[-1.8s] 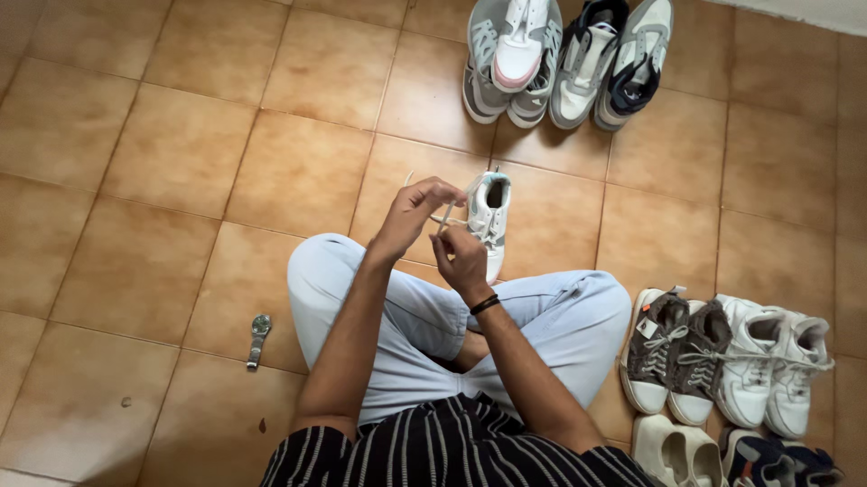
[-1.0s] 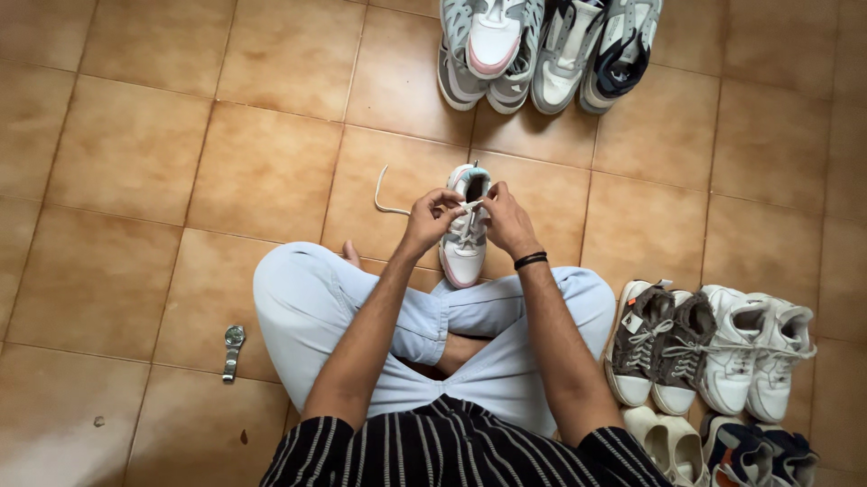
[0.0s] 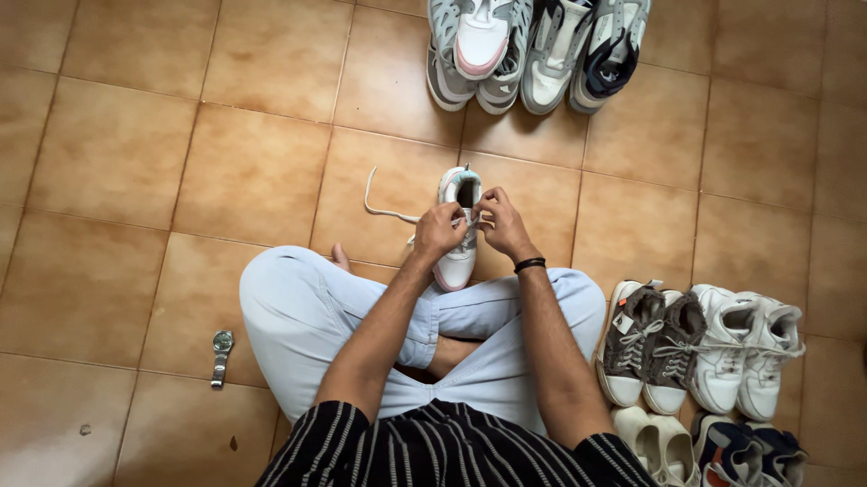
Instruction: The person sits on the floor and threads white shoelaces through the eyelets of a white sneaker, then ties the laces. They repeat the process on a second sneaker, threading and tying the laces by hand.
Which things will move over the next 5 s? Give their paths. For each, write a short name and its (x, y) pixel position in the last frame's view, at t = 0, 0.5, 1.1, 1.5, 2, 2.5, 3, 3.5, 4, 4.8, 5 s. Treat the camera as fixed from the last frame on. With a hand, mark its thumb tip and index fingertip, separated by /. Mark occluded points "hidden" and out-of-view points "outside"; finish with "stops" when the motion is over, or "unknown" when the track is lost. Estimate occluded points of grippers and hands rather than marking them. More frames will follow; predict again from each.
white shoelace: (463, 216) (468, 218) (469, 218) (471, 218) (472, 218) (474, 217) (474, 218) (475, 218) (479, 228) stops
left hand: (464, 218)/(461, 216) (465, 220)/(462, 217) (466, 224)/(468, 219) (468, 221)/(467, 217) (469, 222)/(469, 219) (471, 221)/(472, 216) (470, 222)/(473, 219) (473, 222)/(473, 217) (481, 224)/(473, 224) (476, 217)/(470, 223) (479, 227)/(469, 226)
right hand: (478, 225)/(476, 215) (480, 224)/(478, 212) (480, 224)/(479, 214) (483, 223)/(481, 214) (484, 223)/(481, 214) (487, 224)/(481, 214) (486, 223)/(482, 213) (486, 219)/(485, 204) (484, 228)/(493, 230) (480, 228)/(489, 226) (482, 237)/(493, 236)

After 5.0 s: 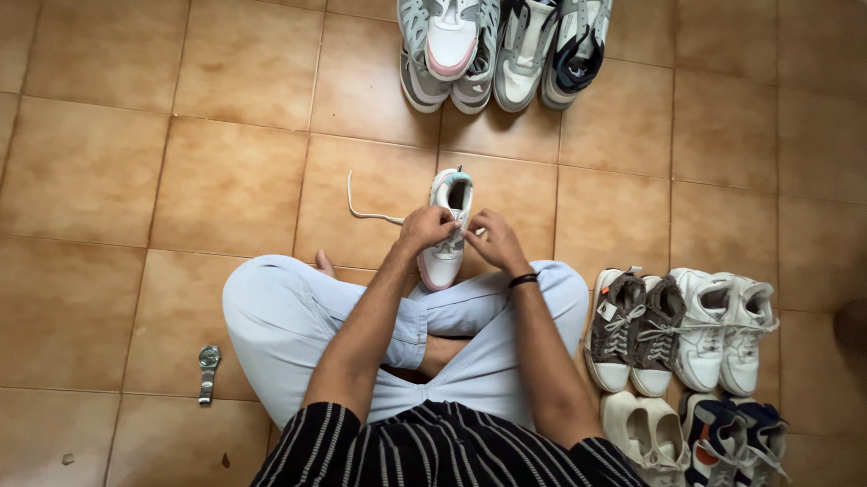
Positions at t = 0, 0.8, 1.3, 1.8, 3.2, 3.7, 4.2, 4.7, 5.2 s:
white shoelace: (458, 227) (455, 227) (462, 229) (450, 226) (465, 247) (485, 260) (468, 268) (462, 271) (429, 244)
left hand: (460, 225)/(450, 224) (432, 215)/(441, 209) (433, 225)/(433, 220) (445, 222)/(437, 217) (455, 250)/(451, 251) (468, 271)/(473, 262) (460, 268)/(456, 261) (460, 271)/(451, 270) (326, 227)/(326, 206)
right hand: (463, 234)/(474, 233) (465, 226)/(475, 224) (501, 224)/(508, 228) (456, 224)/(468, 223) (485, 246)/(480, 254) (496, 265)/(505, 257) (475, 268)/(480, 266) (478, 267)/(481, 269) (520, 223)/(518, 222)

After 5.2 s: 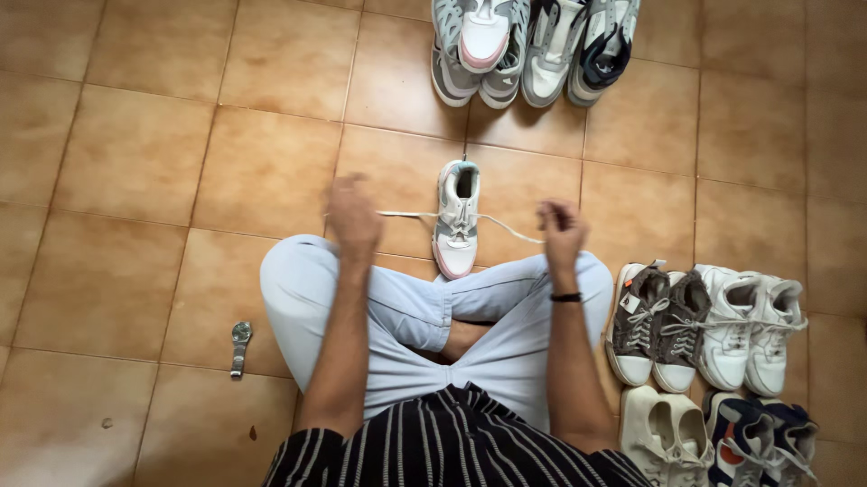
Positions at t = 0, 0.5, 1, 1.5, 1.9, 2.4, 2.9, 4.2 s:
white shoelace: (458, 219) (458, 211) (457, 208) (456, 210) (454, 209) (436, 208) (461, 219) (430, 206)
left hand: (363, 199)/(364, 178) (446, 211)/(453, 200) (443, 207)/(454, 200) (445, 211)/(453, 200) (451, 207)/(446, 204) (411, 201)/(404, 198) (449, 212)/(440, 202) (379, 195)/(382, 177)
right hand: (544, 203)/(543, 202) (464, 207)/(466, 205) (465, 209)/(463, 206) (460, 212)/(461, 208) (458, 206)/(459, 208) (456, 208)/(461, 207) (481, 218)/(484, 219) (470, 217)/(468, 206)

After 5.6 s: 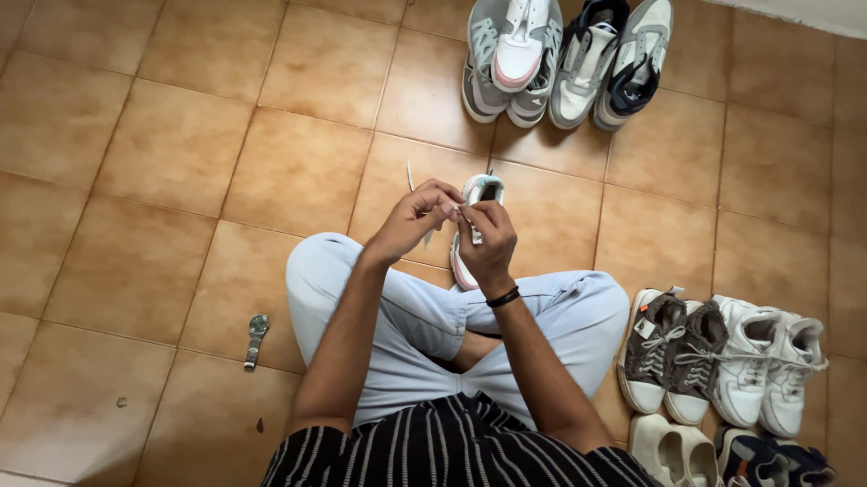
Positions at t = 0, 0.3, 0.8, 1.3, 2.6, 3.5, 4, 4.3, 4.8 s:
white shoelace: (454, 211) (445, 214) (440, 195) (472, 214) (479, 231) (479, 225) (484, 227) (492, 226) (477, 227)
left hand: (450, 205)/(453, 216) (435, 205)/(448, 213) (437, 191)/(443, 180) (463, 216)/(466, 208) (476, 224)/(478, 220) (473, 219)/(478, 216) (481, 220)/(478, 220) (479, 225)/(479, 220) (455, 212)/(462, 203)
right hand: (460, 214)/(463, 210) (441, 218)/(447, 216) (430, 208)/(434, 204) (488, 218)/(481, 207) (485, 229)/(491, 222) (488, 223)/(491, 210) (487, 224)/(492, 224) (545, 237)/(550, 236) (529, 226)/(521, 221)

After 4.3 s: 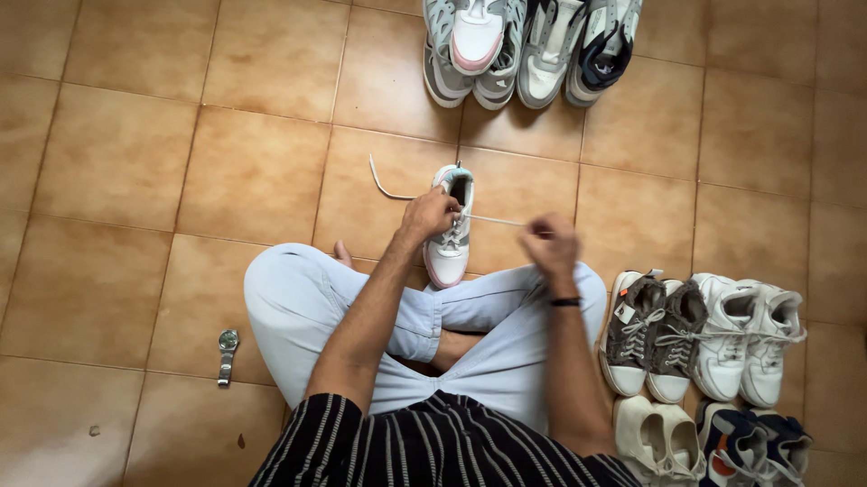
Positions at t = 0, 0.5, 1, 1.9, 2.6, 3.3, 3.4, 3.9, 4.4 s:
white shoelace: (471, 218) (455, 220) (457, 223) (447, 221) (446, 222) (468, 264) (474, 265) (491, 232) (484, 214)
left hand: (458, 216)/(458, 210) (430, 205)/(437, 195) (441, 217)/(441, 211) (434, 218)/(430, 214) (420, 222)/(415, 222) (458, 259)/(459, 265) (463, 261)/(464, 265) (481, 241)/(480, 230) (481, 235)/(476, 197)
right hand: (527, 228)/(533, 227) (510, 215)/(502, 210) (471, 224)/(479, 224) (460, 218)/(468, 216) (477, 222)/(481, 226) (483, 265)/(480, 272) (481, 267)/(481, 269) (494, 236)/(508, 218) (489, 231)/(499, 216)

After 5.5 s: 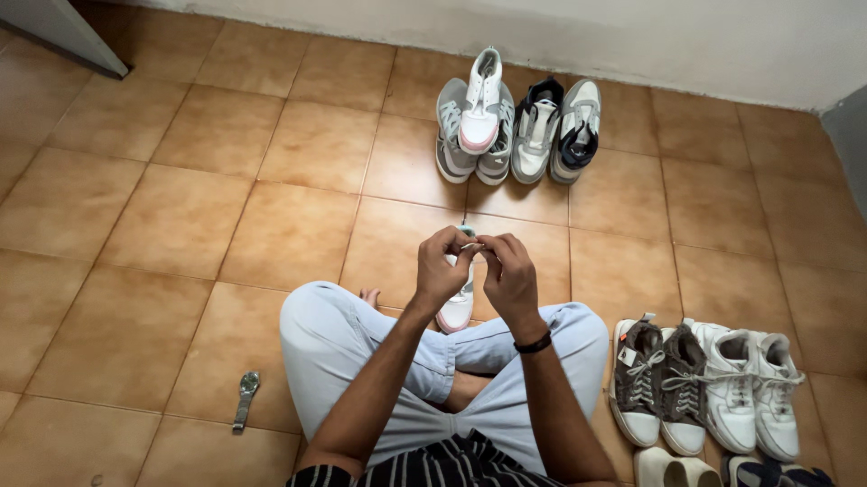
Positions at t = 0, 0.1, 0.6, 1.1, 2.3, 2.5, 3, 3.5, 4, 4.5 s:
white shoelace: (471, 246) (475, 245) (482, 252) (472, 248) (448, 272) (450, 271) (453, 273) (451, 271) (451, 273) (454, 265)
left hand: (478, 244)/(469, 246) (478, 247)/(469, 246) (484, 247)/(473, 244) (466, 235)/(459, 236) (443, 269)/(440, 260) (446, 270)/(439, 260) (445, 267)/(441, 266) (438, 267)/(437, 262) (437, 271)/(433, 268) (447, 269)/(448, 267)
right hand: (485, 249)/(481, 239) (489, 249)/(483, 240) (479, 266)/(480, 253) (498, 255)/(497, 251) (457, 274)/(464, 272) (459, 275)/(468, 272) (463, 271)/(464, 276) (463, 269)/(468, 267) (467, 272)/(473, 272) (464, 269)/(464, 270)

